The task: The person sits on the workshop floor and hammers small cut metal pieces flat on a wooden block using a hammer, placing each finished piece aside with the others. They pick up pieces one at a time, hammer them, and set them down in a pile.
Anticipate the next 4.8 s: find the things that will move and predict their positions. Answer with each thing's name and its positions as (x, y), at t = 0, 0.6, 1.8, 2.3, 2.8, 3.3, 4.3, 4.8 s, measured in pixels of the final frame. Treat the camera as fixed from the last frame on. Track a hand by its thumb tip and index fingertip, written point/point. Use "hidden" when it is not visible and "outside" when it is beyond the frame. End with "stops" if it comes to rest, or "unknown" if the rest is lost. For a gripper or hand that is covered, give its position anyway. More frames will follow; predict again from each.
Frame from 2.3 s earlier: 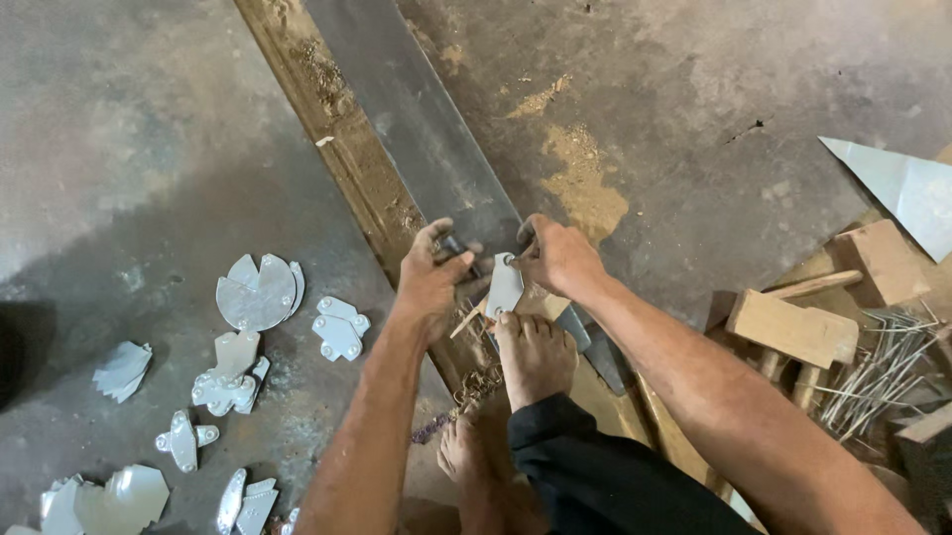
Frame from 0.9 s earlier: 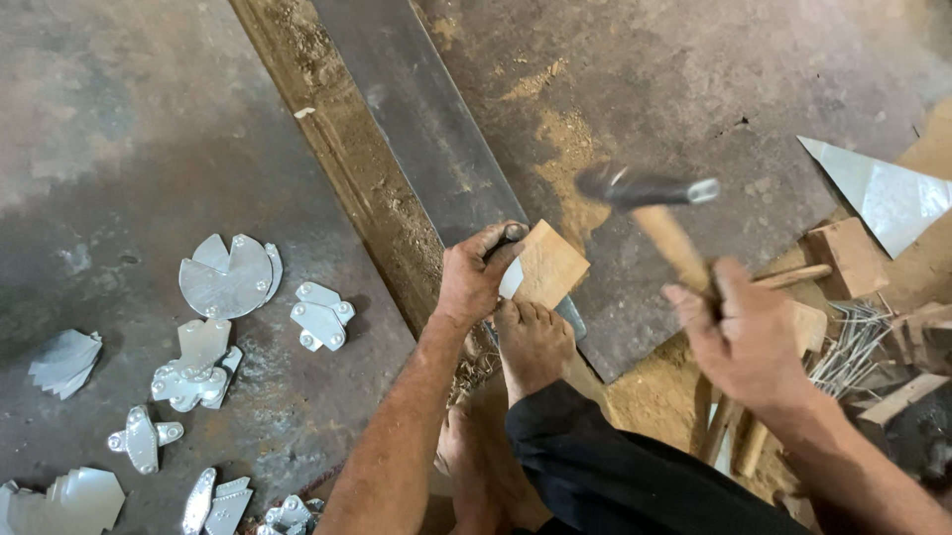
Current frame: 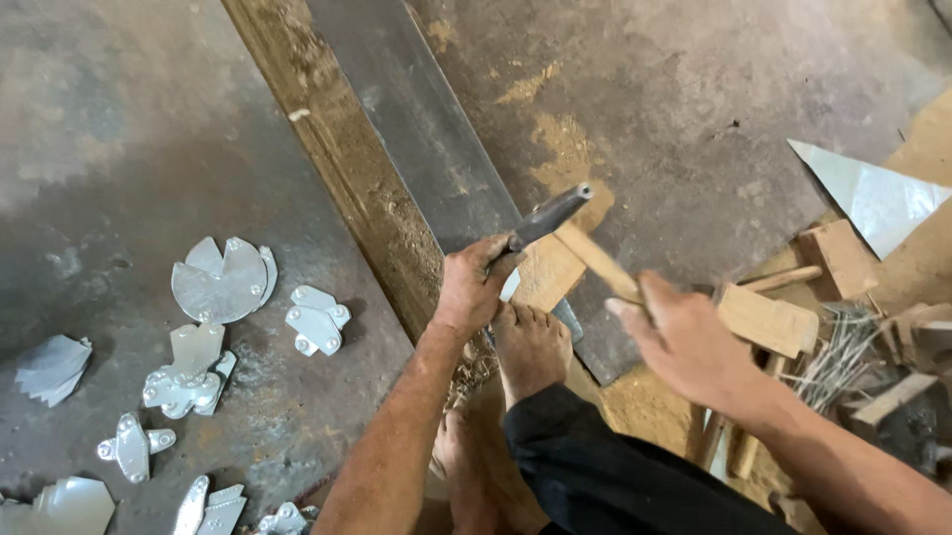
hammer with wooden handle: (586, 250) (698, 237) (770, 320) (783, 320) (783, 297) (677, 236) (554, 284) (555, 297)
dark steel punch: (503, 250) (513, 249) (508, 255) (508, 258) (510, 261) (487, 242) (472, 216) (443, 203)
small riveted metal plate: (512, 284) (512, 284) (512, 284) (512, 284) (512, 284) (512, 284) (506, 246) (495, 272)
left hand: (521, 252)/(517, 235) (522, 258)/(521, 243) (517, 264)/(515, 246) (519, 269)/(517, 249) (519, 274)/(517, 253) (493, 250)/(498, 238) (494, 235)/(472, 217) (472, 203)/(472, 201)
right hand: (625, 302)/(632, 308) (688, 311)/(673, 286) (677, 335)/(656, 313) (654, 334)/(646, 311) (670, 339)/(654, 333) (669, 319)/(663, 312) (589, 334)/(609, 329) (593, 345)/(613, 337)

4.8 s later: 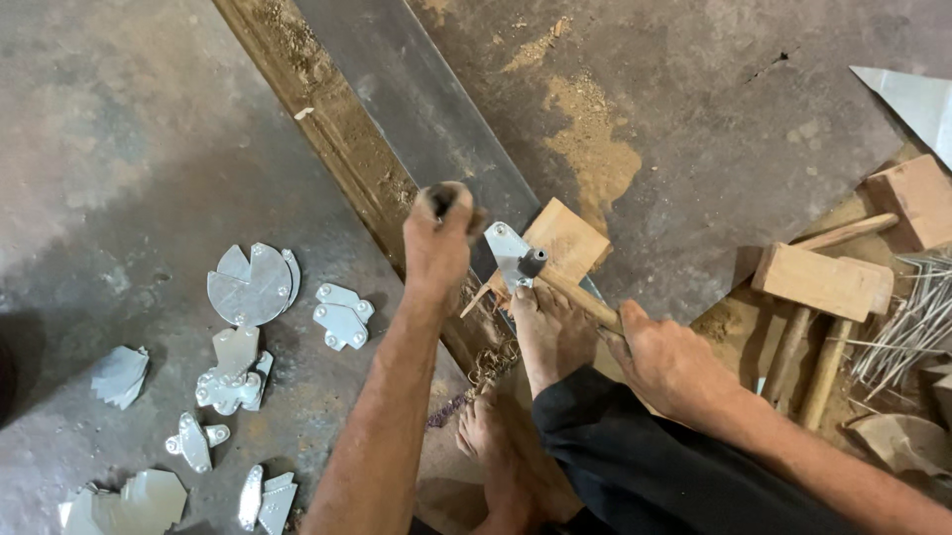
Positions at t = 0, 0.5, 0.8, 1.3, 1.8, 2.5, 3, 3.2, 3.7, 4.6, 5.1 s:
hammer with wooden handle: (568, 290) (608, 269) (630, 256) (581, 290) (571, 297) (780, 238) (766, 225) (851, 371) (862, 389) (607, 283) (644, 287)
dark steel punch: (440, 202) (490, 241) (495, 258) (501, 273) (499, 275) (501, 267) (500, 270) (500, 271) (497, 273) (463, 246) (478, 263)
left hand: (470, 198)/(471, 195) (506, 249)/(508, 236) (506, 264)/(508, 248) (514, 269)/(510, 250) (513, 276)/(513, 258) (508, 273)/(510, 253) (505, 276)/(506, 258) (505, 284)/(506, 262) (500, 286)/(503, 264) (477, 256)/(485, 249) (482, 270)/(484, 249)
right hand: (611, 339)/(635, 328) (642, 328)/(654, 341) (664, 323)/(675, 330) (625, 342)/(642, 338) (619, 340)/(641, 342) (745, 355)/(721, 328) (712, 356)/(716, 381) (702, 372)/(688, 392) (702, 386)/(698, 373) (640, 344)/(651, 339) (590, 337)/(605, 334)

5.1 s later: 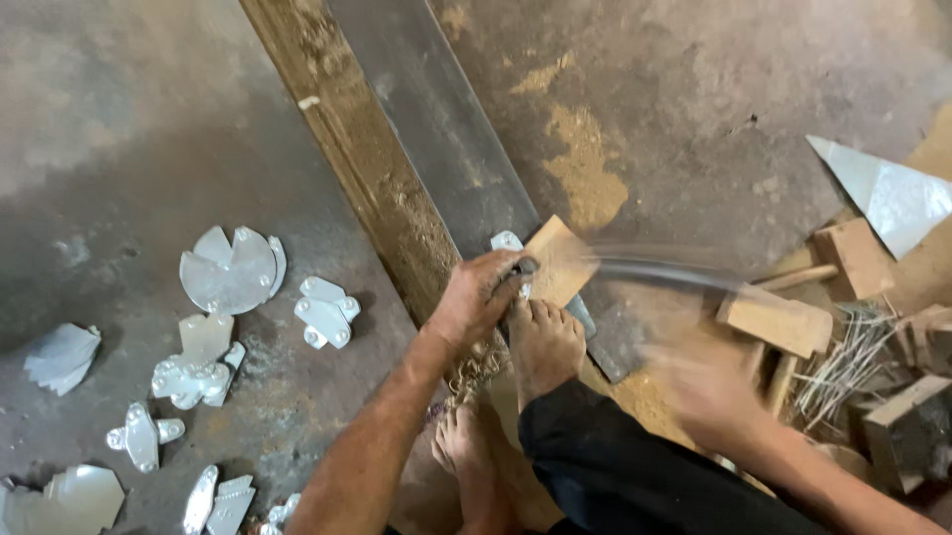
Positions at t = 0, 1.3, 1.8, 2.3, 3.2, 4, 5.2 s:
hammer with wooden handle: (677, 305) (612, 342) stops
dark steel punch: (521, 269) (42, 479) hidden hidden (418, 377) (462, 310) (503, 220)
small riveted metal plate: (509, 247) hidden (230, 414) (242, 416) (260, 421) stops
small riveted metal plate: (323, 321) (323, 321) (323, 321) (315, 321) (468, 355) (505, 291) (525, 275)
left hand: (525, 276)/(527, 257) (82, 462)/(70, 463) (252, 431)/(227, 430) (300, 332)/(274, 301) (468, 371)/(441, 375) (499, 319)/(498, 310) (520, 217)/(519, 198)
right hand: (617, 348)/(628, 347) (494, 406)/(493, 416) (490, 400)/(489, 408) (493, 389)/(491, 400) (506, 367)/(495, 356) (557, 280)/(540, 258) (549, 249)/(557, 233)

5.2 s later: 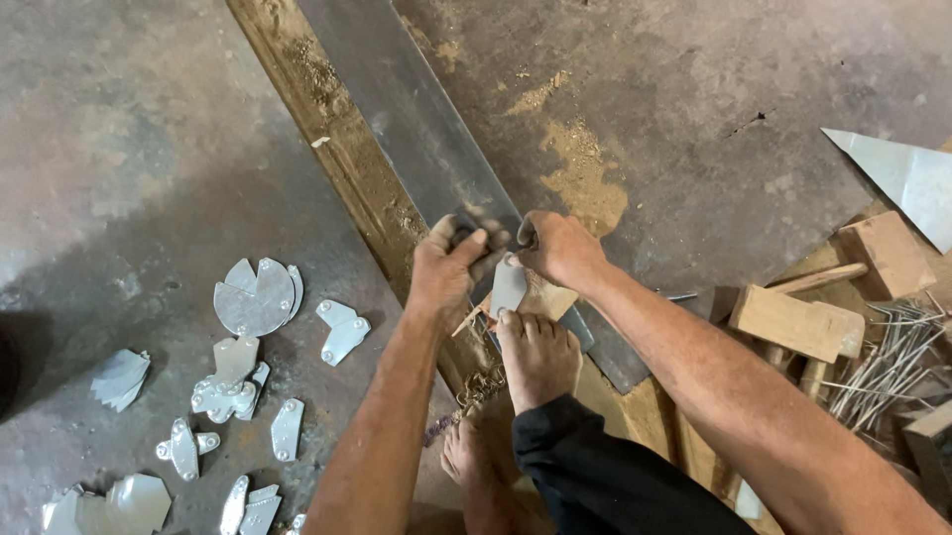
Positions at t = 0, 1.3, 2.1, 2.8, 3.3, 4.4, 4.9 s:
hammer with wooden handle: (677, 299) (697, 264) (578, 249) (800, 297) (813, 313) (781, 344) (782, 354)
dark steel punch: (466, 238) (490, 257) (486, 259) (489, 262) (489, 265) (495, 274) (496, 279)
left hand: (479, 234)/(480, 217) (499, 267)/(501, 254) (495, 264)/(496, 250) (497, 271)/(495, 256) (497, 271)/(499, 256) (502, 284)/(502, 266) (501, 289)/(501, 271)
right hand: (516, 261)/(525, 245) (664, 315)/(669, 324) (619, 323)/(622, 321) (681, 347)/(668, 337) (652, 349)/(644, 318) (684, 369)/(671, 359) (765, 373)/(732, 393)

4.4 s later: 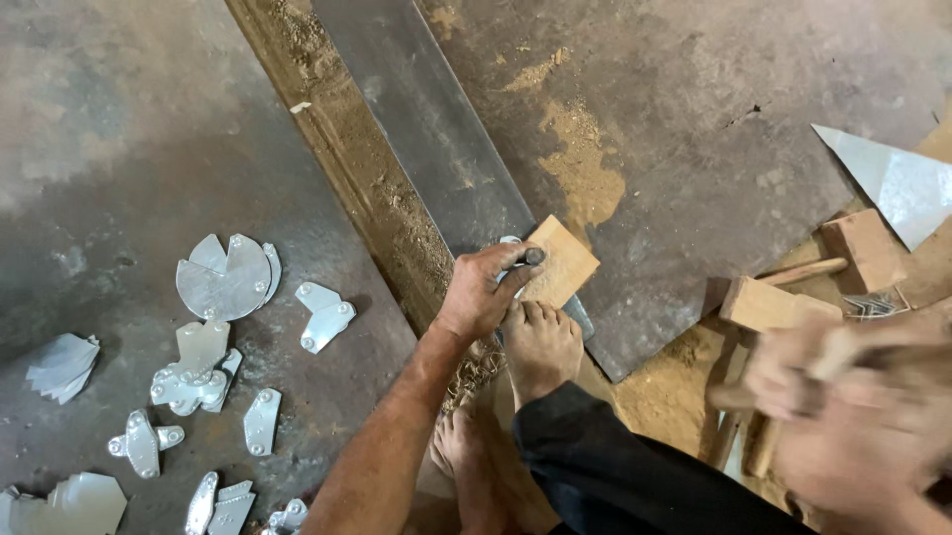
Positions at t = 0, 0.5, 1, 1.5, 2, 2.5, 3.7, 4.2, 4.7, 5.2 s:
hammer with wooden handle: (900, 342) (917, 355) (667, 260) (844, 333) (588, 309) (573, 313) (680, 249) (602, 277) (594, 285) (599, 301)
dark steel punch: (528, 259) (530, 264) (483, 245) (503, 254) (497, 234) (470, 245) (507, 265) (513, 274) (510, 284) (507, 291)
small riveted metal plate: (510, 245) (510, 245) (510, 245) (510, 245) (517, 271) (511, 276) (478, 272) stops
left hand: (537, 269)/(535, 250) (536, 275)/(535, 255) (500, 253)/(506, 240) (514, 263)/(510, 247) (509, 254)/(505, 234) (490, 252)/(478, 250) (517, 275)/(517, 258) (525, 284)/(520, 261) (523, 286)/(519, 264) (522, 290)/(521, 273)
right hand: (770, 367)/(748, 356) (889, 375)/(839, 395) (689, 336)/(688, 359) (708, 355)/(687, 351) (628, 359)/(647, 361) (609, 358)/(631, 358) (700, 335)/(709, 344) (648, 346)/(650, 349) (646, 362)/(652, 361) (636, 367)/(652, 372)

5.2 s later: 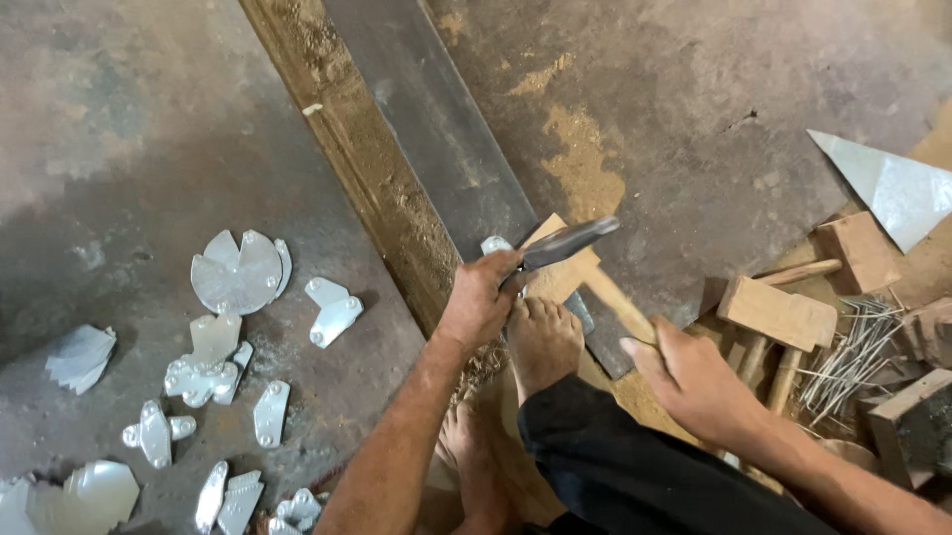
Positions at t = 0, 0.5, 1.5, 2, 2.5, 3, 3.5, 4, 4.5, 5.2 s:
hammer with wooden handle: (601, 284) (599, 296) (729, 296) (856, 370) (663, 266) (613, 275) (648, 346) (635, 348) stops
dark steel punch: (515, 275) (511, 272) (516, 268) (515, 270) (493, 254) (494, 260) (474, 245) hidden hidden (317, 335)
small riveted metal plate: (498, 248) (498, 248) (498, 248) (498, 248) (498, 248) (498, 248) (498, 259) (367, 335) (251, 402) (248, 407)
left hand: (528, 274)/(527, 258) (531, 274)/(533, 250) (525, 277)/(524, 259) (521, 282)/(523, 262) (501, 262)/(503, 246) (503, 266)/(502, 252) (496, 252)/(481, 240) (231, 392)/(218, 371) (276, 427)/(272, 410) (341, 337)/(327, 326)
right hand: (636, 344)/(651, 351) (651, 352)/(665, 374) (655, 355)/(657, 369) (731, 351)/(711, 351) (695, 340)/(692, 347) (638, 340)/(645, 350) (646, 340)/(657, 345) (504, 377)/(506, 386) (505, 369)/(505, 380) (496, 369)/(498, 383)

